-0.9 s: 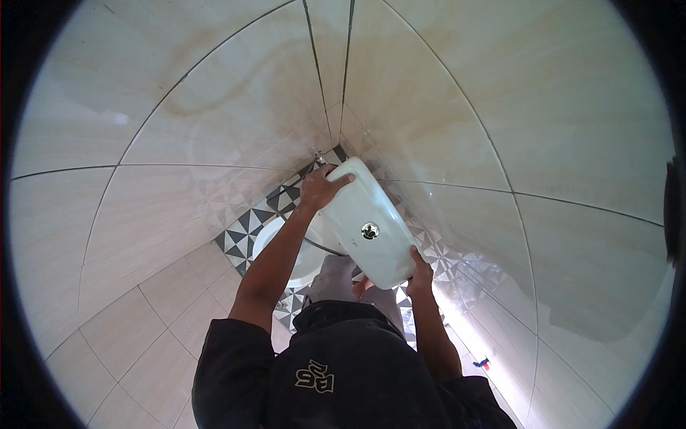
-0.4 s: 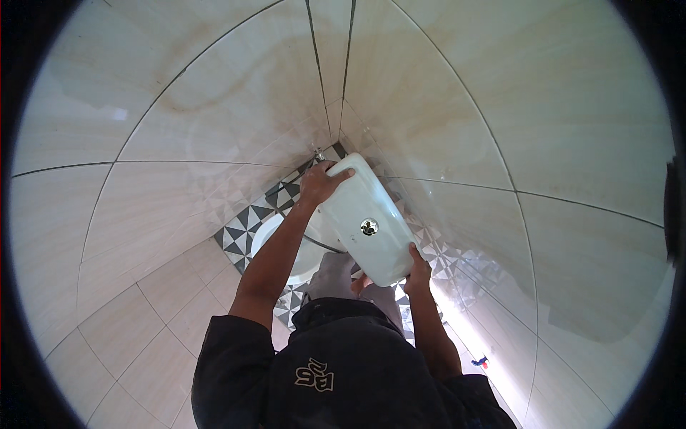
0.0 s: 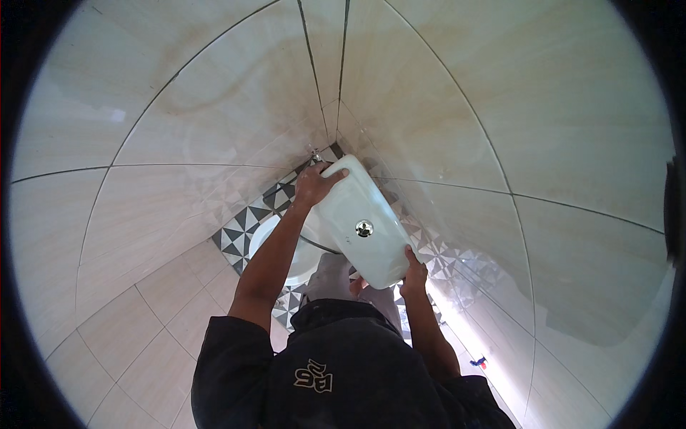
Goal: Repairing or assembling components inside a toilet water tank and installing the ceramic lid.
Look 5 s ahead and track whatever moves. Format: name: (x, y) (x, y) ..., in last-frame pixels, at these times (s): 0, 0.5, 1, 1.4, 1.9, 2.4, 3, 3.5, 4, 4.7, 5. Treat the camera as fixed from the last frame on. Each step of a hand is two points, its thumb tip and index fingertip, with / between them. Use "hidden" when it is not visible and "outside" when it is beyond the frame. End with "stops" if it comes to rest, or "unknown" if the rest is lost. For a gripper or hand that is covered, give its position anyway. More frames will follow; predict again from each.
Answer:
white ceramic toilet tank lid: (363, 222) (365, 221) (365, 220) (366, 219) (369, 222) (377, 219) (370, 225) stops
left hand: (347, 174)/(332, 169) (350, 173)/(334, 168) (347, 170)/(334, 169) (349, 165)/(332, 166) (351, 163)/(334, 154) (354, 164)/(342, 139) (353, 180)/(350, 151) (347, 162)/(341, 142) (344, 161)/(339, 145) (340, 172)/(344, 154) (340, 161)/(341, 142)
right hand: (409, 247)/(405, 250) (408, 247)/(406, 251) (409, 248)/(410, 251) (413, 252)/(413, 249) (377, 281)/(427, 264) (383, 285)/(432, 261) (378, 287)/(428, 264) (377, 283)/(427, 265) (376, 283)/(423, 265) (380, 284)/(428, 263) (377, 286)/(429, 266)

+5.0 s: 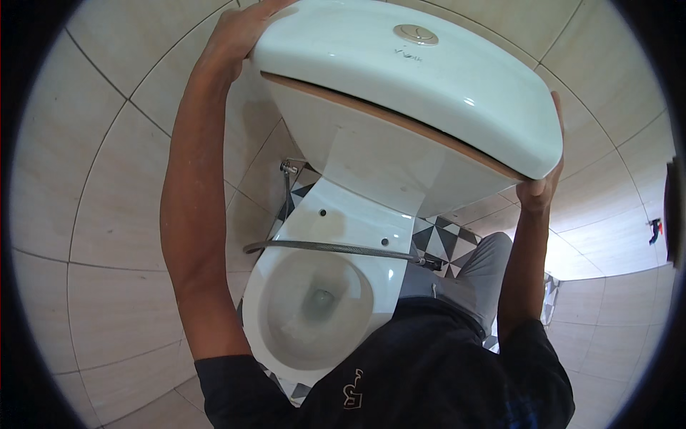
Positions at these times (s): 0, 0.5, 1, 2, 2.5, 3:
right hand: (541, 184)/(556, 97) (541, 180)/(555, 100) (544, 172)/(556, 100) (540, 173)/(554, 98) (543, 169)/(551, 98) (528, 154)/(534, 78)

